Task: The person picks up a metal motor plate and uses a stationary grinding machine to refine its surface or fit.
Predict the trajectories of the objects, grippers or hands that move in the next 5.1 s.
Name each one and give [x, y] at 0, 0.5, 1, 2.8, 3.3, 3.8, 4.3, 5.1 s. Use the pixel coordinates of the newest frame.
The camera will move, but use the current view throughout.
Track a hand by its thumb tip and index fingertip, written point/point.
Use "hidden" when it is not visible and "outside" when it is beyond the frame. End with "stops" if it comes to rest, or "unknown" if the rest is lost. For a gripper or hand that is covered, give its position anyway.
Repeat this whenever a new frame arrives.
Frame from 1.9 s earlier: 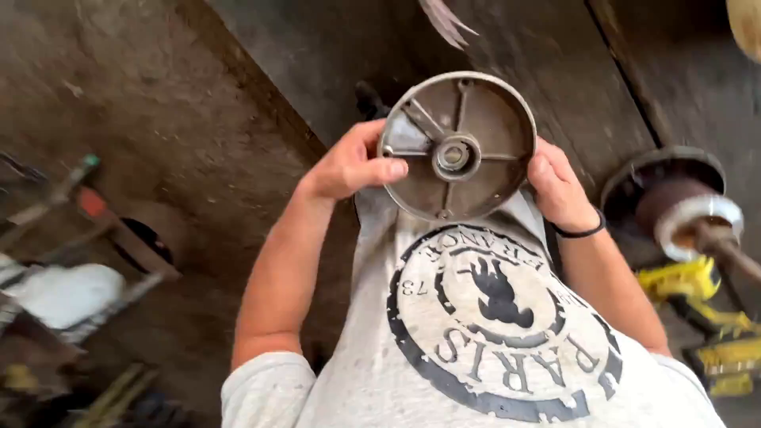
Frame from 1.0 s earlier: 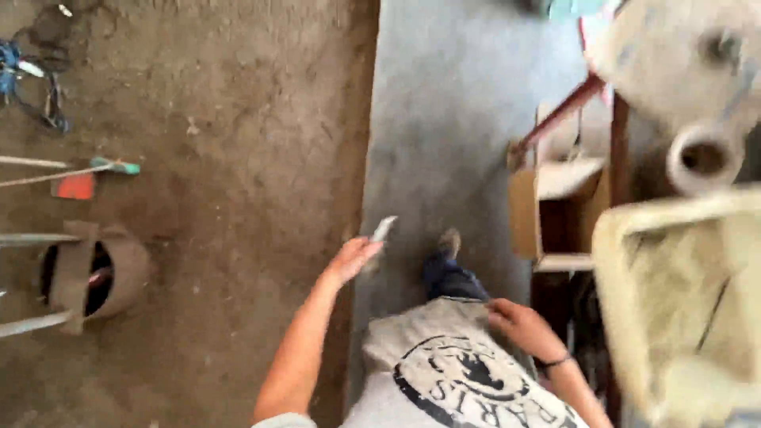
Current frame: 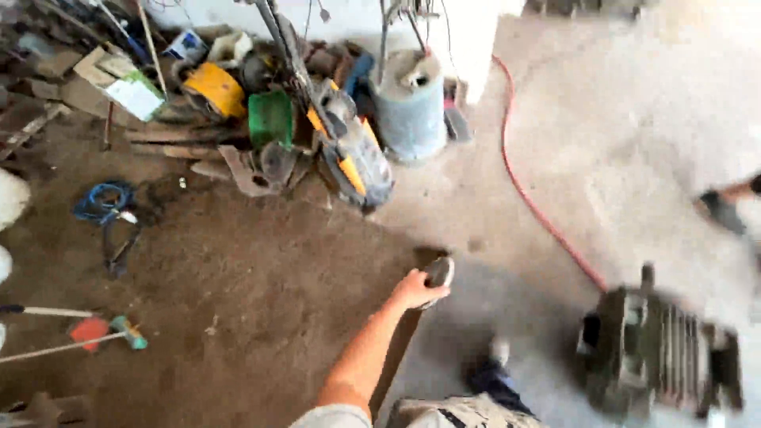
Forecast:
round metal motor end plate: [438, 278] [455, 135] [476, 11] hidden outside outside outside outside
left hand: [448, 295]/[426, 286] [437, 127]/[452, 135] [454, 7]/[465, 16] unknown

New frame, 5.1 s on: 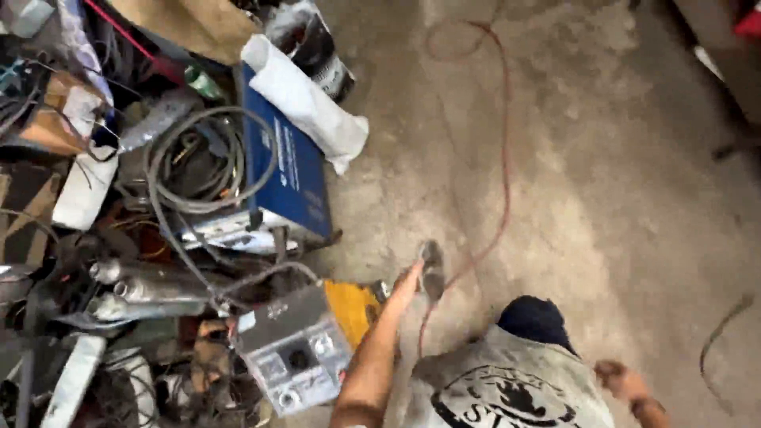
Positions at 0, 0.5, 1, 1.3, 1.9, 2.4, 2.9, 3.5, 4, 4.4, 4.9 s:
round metal motor end plate: [430, 270] [418, 85] outside outside outside outside outside outside outside outside outside
left hand: [420, 261]/[426, 264] [395, 72]/[403, 100] outside outside outside outside outside outside outside outside outside
right hand: [597, 376]/[593, 369] [559, 105]/[557, 110] outside outside outside outside outside outside outside outside outside

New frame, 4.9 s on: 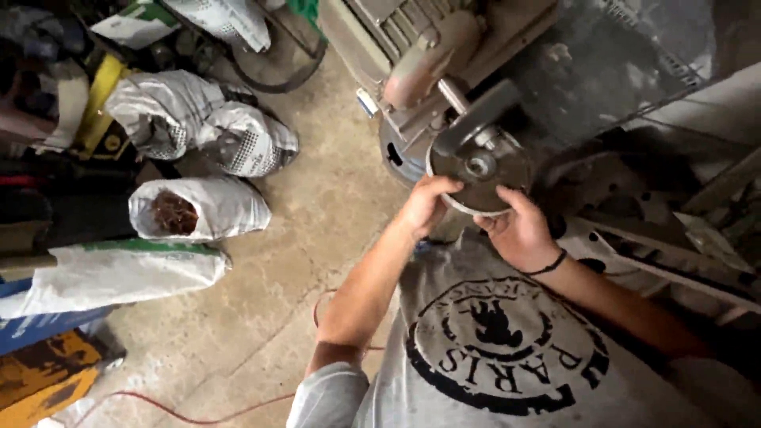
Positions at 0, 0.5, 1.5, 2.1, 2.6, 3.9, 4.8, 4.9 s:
round metal motor end plate: [478, 166] [461, 171] [464, 175] [479, 170] [457, 173] [461, 158] [469, 183] [475, 174]
left hand: [463, 185]/[463, 169] [474, 194]/[460, 172] [491, 195]/[472, 174] [482, 180]/[473, 171] [463, 192]/[454, 174] [448, 184]/[450, 139] [486, 215]/[471, 175] [491, 213]/[476, 179]
right hand: [497, 185]/[486, 189] [484, 177]/[473, 176] [483, 174]/[470, 174] [505, 182]/[497, 188] [483, 186]/[473, 192] [476, 174]/[475, 168] [497, 175]/[494, 168] [497, 171]/[495, 169]

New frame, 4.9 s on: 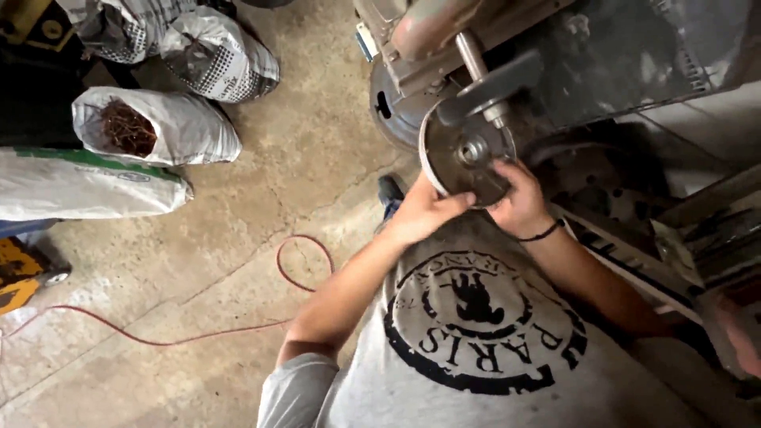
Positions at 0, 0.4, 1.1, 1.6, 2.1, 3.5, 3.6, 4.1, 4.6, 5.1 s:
round metal motor end plate: [468, 152] [478, 145] [470, 168] [465, 151] [473, 140] [459, 139] [462, 140] [475, 139] [463, 166] [481, 151]
left hand: [478, 199]/[469, 159] [474, 184]/[467, 157] [445, 203]/[443, 192] [463, 184]/[459, 163] [457, 169]/[459, 148] [448, 171]/[446, 148] [452, 167]/[450, 145] [462, 164]/[460, 142] [457, 188]/[447, 145] [492, 180]/[470, 154]
right hand: [492, 153]/[490, 150] [502, 165]/[496, 167] [489, 191]/[491, 184] [491, 172]/[491, 165] [492, 167]/[496, 157] [483, 165]/[486, 159] [485, 163]/[487, 158] [492, 168]/[493, 166] [484, 152]/[478, 133] [496, 136]/[489, 115]

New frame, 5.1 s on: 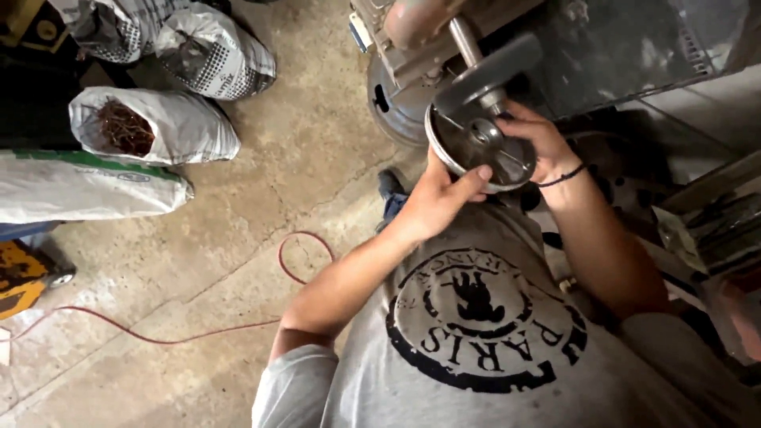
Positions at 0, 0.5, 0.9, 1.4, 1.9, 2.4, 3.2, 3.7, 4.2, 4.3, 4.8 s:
round metal motor end plate: [480, 137] [479, 135] [471, 137] [463, 133] [466, 136] [469, 140] [506, 149] [467, 163] [471, 138] [471, 137] [481, 148]
left hand: [491, 164]/[468, 139] [477, 141]/[461, 117] [464, 130]/[458, 107] [463, 170]/[449, 133] [464, 169]/[449, 129] [462, 169]/[452, 131] [487, 170]/[488, 130] [449, 176]/[446, 154] [482, 177]/[460, 141] [486, 173]/[461, 138] [489, 180]/[465, 157]
right hand: [495, 121]/[488, 100] [500, 135]/[507, 113] [501, 140]/[513, 117] [487, 154]/[492, 134] [487, 156]/[491, 139] [490, 166]/[492, 153] [522, 175]/[526, 158] [493, 153]/[496, 129] [485, 125]/[481, 103] [486, 126]/[482, 106] [497, 140]/[495, 122]

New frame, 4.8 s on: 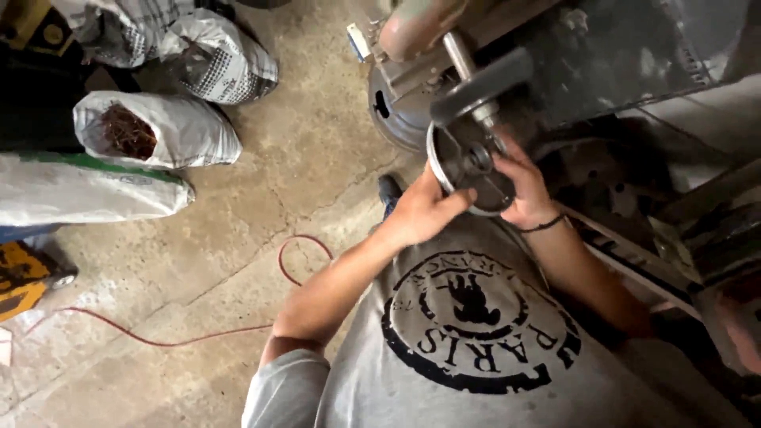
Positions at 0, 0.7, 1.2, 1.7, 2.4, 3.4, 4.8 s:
round metal motor end plate: [472, 162] [465, 146] [459, 137] [455, 136] [462, 150] [477, 166] [495, 157]
left hand: [477, 195]/[455, 171] [441, 170]/[445, 145] [450, 155]/[444, 124] [453, 150]/[445, 123] [453, 163]/[445, 144] [459, 192]/[464, 158] [504, 205]/[504, 176]
right hand: [489, 153]/[487, 135] [492, 148]/[498, 121] [485, 154]/[501, 127] [479, 152]/[497, 126] [486, 168]/[502, 142] [502, 177]/[528, 144] [502, 142]/[501, 129]

